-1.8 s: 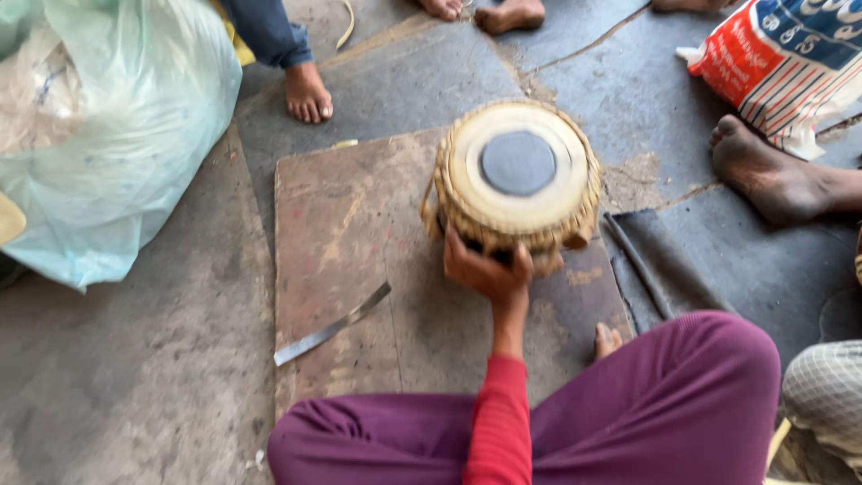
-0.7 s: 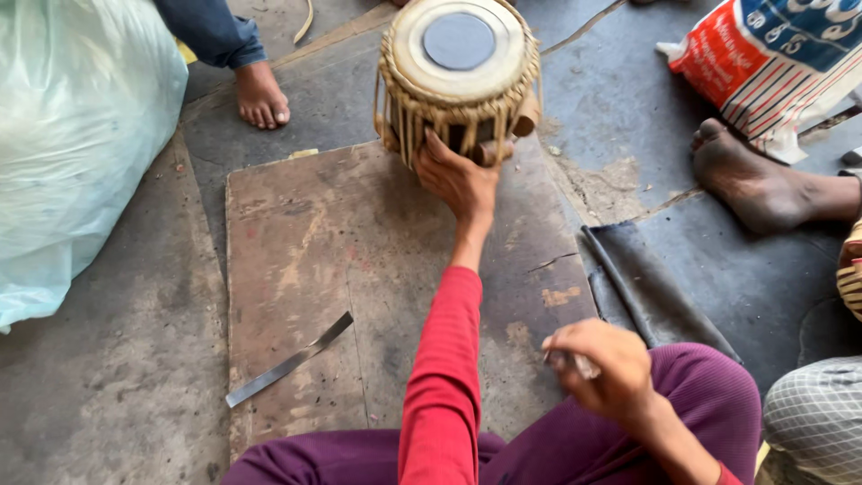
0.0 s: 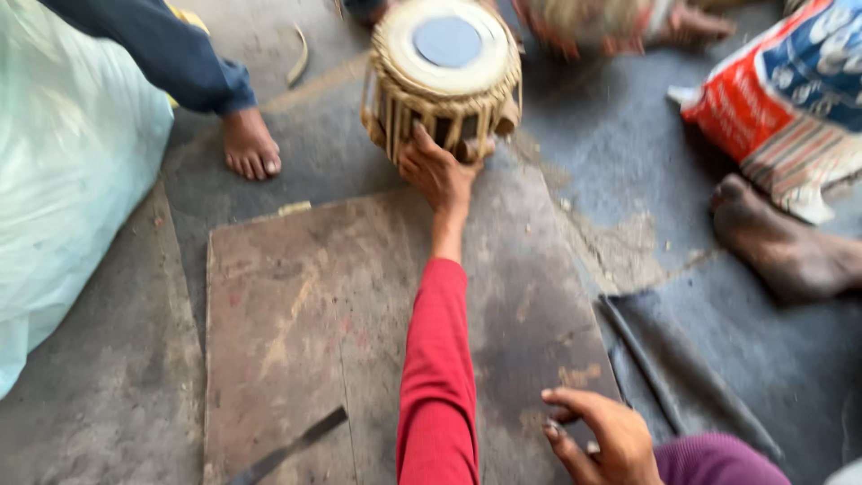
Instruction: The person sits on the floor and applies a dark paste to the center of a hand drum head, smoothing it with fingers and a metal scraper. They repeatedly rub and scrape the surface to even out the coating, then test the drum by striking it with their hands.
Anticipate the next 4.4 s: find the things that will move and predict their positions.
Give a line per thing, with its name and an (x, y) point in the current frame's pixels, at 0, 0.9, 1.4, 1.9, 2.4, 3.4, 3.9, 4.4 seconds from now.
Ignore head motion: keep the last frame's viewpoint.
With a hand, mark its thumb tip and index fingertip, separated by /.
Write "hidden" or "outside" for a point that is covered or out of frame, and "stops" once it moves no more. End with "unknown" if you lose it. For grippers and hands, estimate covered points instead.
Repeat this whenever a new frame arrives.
small wooden tabla drum: (443, 74) (428, 84) (428, 84) (428, 84) (428, 84) hidden hidden hidden
large metal-bodied tabla drum: (593, 22) (663, 12) (651, 17) (662, 117) (708, 223) (464, 465) (494, 462) outside
left hand: (480, 149)/(400, 125) (662, 111)/(593, 56) (670, 78)/(624, 45) (677, 166)/(642, 136) (719, 350)/(669, 321) outside outside outside
right hand: (549, 422)/(552, 392) (665, 277)/(659, 266) (648, 279)/(631, 270) (659, 270)/(607, 267) (693, 366)/(649, 315) outside outside outside

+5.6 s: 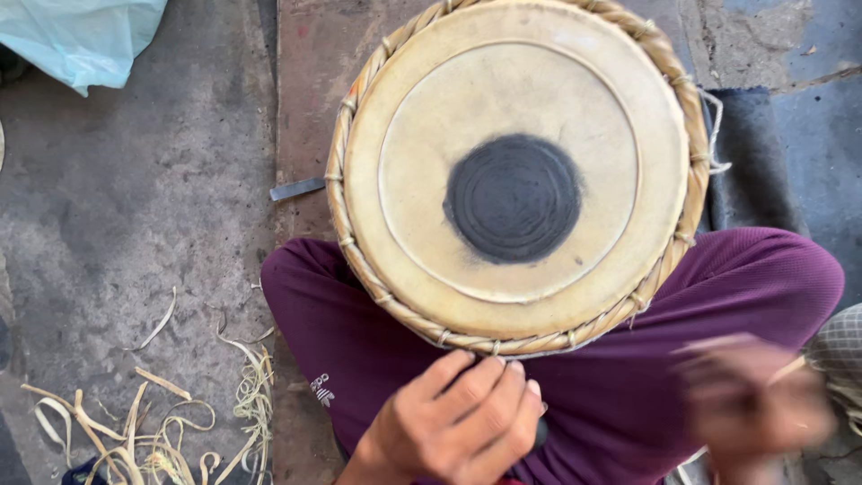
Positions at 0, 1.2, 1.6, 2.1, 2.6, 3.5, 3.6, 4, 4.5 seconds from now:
dark rubber sheet for paste: (752, 162) (784, 166) (788, 153) stops
left hand: (533, 388)/(533, 374) (570, 267)/(562, 153) (566, 268)/(562, 152) (563, 269)/(557, 157) (567, 268)/(561, 158) (564, 266)/(558, 165) (563, 266)/(558, 165) (557, 266)/(554, 170) (513, 222)/(502, 124)
right hand: (707, 362)/(705, 344) (836, 168)/outside (823, 210)/(847, 169) (769, 220)/(786, 191) (808, 205)/(828, 171) (779, 204)/(783, 191) (767, 191)/(772, 183) (825, 177)/outside (861, 178)/outside

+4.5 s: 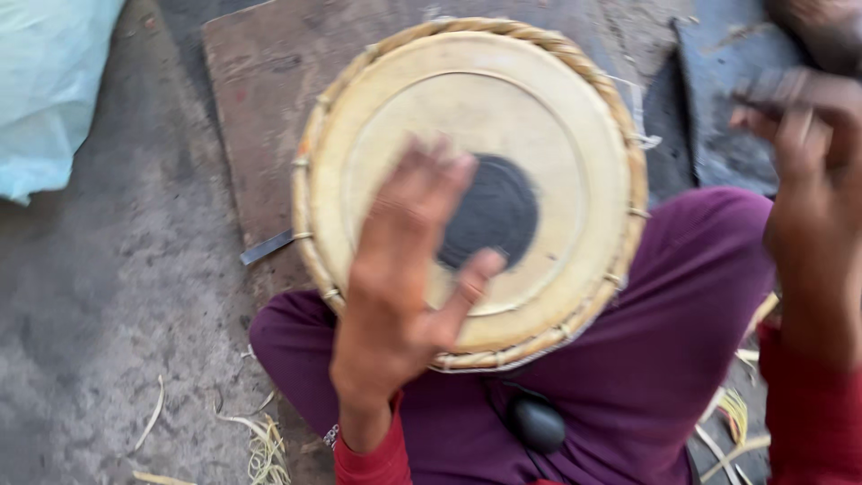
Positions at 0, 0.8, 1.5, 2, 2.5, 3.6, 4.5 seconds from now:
left hand: (483, 234)/(450, 149) (386, 194)/(346, 124) (384, 195)/(349, 132) (382, 195)/(349, 132) (395, 207)/(356, 140) (394, 210)/(358, 153) (392, 222)/(361, 176)
right hand: (774, 124)/(776, 93) (536, 313)/(517, 295) (573, 258)/(558, 259) (556, 296)/(538, 285) (560, 281)/(527, 239) (555, 283)/(505, 248) (547, 267)/(512, 230)

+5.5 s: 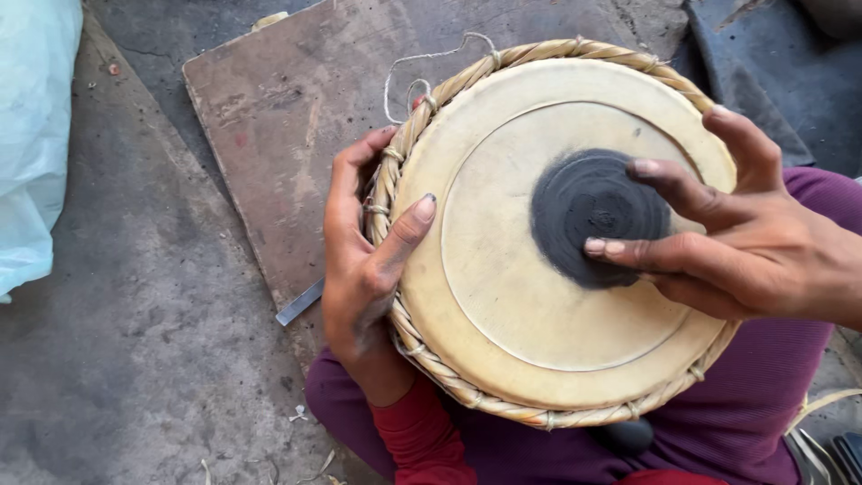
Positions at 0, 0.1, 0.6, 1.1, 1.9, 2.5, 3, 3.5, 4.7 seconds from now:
large metal-bodied tabla drum: (559, 232) (559, 232) (559, 234) (556, 235) (553, 233) (552, 232) (533, 233) (533, 227) (524, 234)
left hand: (427, 209)/(391, 138) (423, 210)/(388, 138) (417, 210)/(386, 145) (419, 209)/(391, 143) (414, 213)/(384, 150) (409, 222)/(380, 157) (331, 234)/(304, 210) (419, 236)/(345, 176) (414, 233)/(365, 181)
right hand: (647, 268)/(614, 250) (647, 258)/(606, 246) (658, 259)/(621, 239) (658, 236)/(622, 208) (640, 263)/(615, 236) (664, 258)/(658, 216) (645, 218)/(595, 178) (605, 239)/(540, 220) (589, 242)/(544, 235)

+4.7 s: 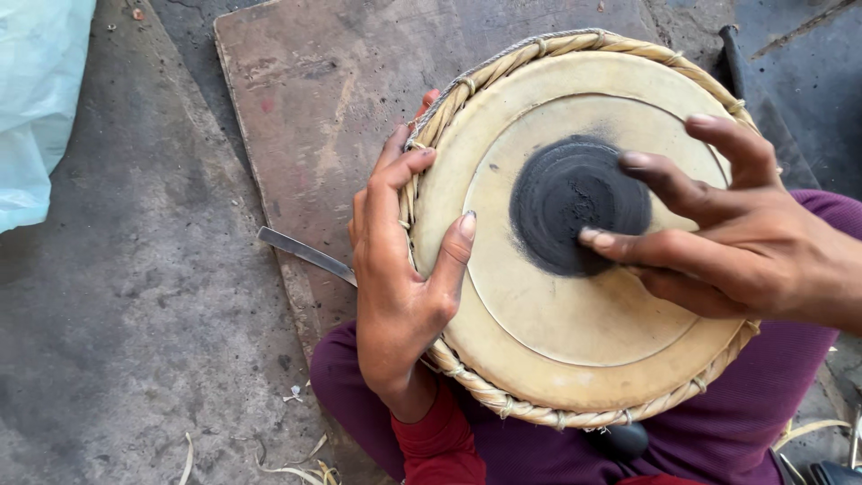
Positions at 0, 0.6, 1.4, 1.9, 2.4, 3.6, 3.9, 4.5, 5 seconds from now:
large metal-bodied tabla drum: (579, 229) (580, 228) (579, 230) (576, 230) (608, 250) (624, 253) stops
left hand: (463, 216)/(421, 157) (463, 226)/(434, 186) (459, 223)/(430, 195) (462, 232)/(436, 209) (463, 282)/(410, 260) (495, 234)/(464, 189) (493, 236)/(465, 196) (493, 237)/(467, 198) (491, 239)/(469, 204)
right hand: (635, 245)/(593, 233) (631, 234)/(596, 198) (626, 252)/(591, 226) (634, 233)/(613, 200) (721, 210)/(692, 154) (650, 319)/(607, 290) (659, 289)/(607, 257) (619, 309)/(599, 292) (644, 329)/(607, 293)

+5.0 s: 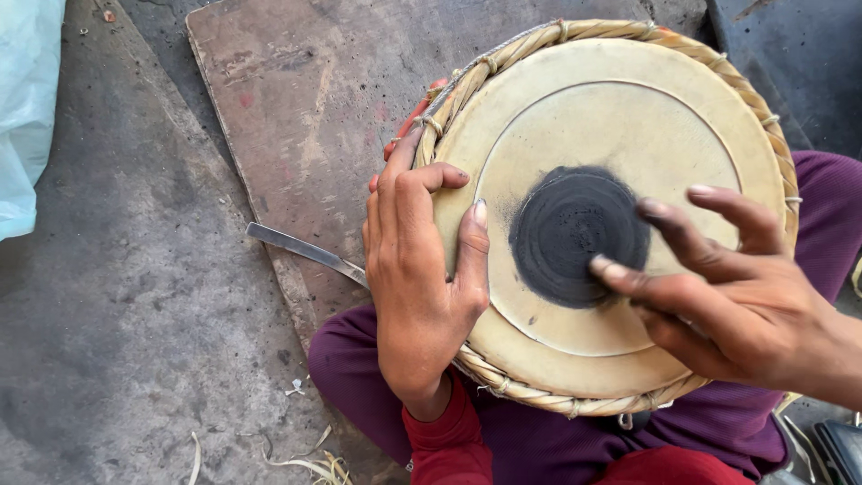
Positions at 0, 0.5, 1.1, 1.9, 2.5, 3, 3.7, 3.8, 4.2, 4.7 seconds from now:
large metal-bodied tabla drum: (603, 216) (602, 216) (589, 205) (590, 209) (584, 208) (568, 211) (584, 212) (581, 210) (574, 211) (581, 209)
left hand: (474, 213)/(449, 178) (472, 216)/(452, 183) (428, 251)/(378, 224) (459, 227)/(444, 179) (450, 227)/(441, 180) (439, 259)/(432, 215) (471, 222)/(425, 185) (462, 223)/(430, 192) (446, 228)/(430, 201) (450, 229)/(435, 205)
right hand: (635, 294)/(595, 259) (631, 253)/(600, 215) (698, 238)/(683, 176) (619, 283)/(594, 245) (613, 290)/(576, 260) (703, 270)/(734, 226) (644, 286)/(609, 248) (647, 272)/(614, 238) (651, 298)/(618, 260) (629, 279)/(605, 245)

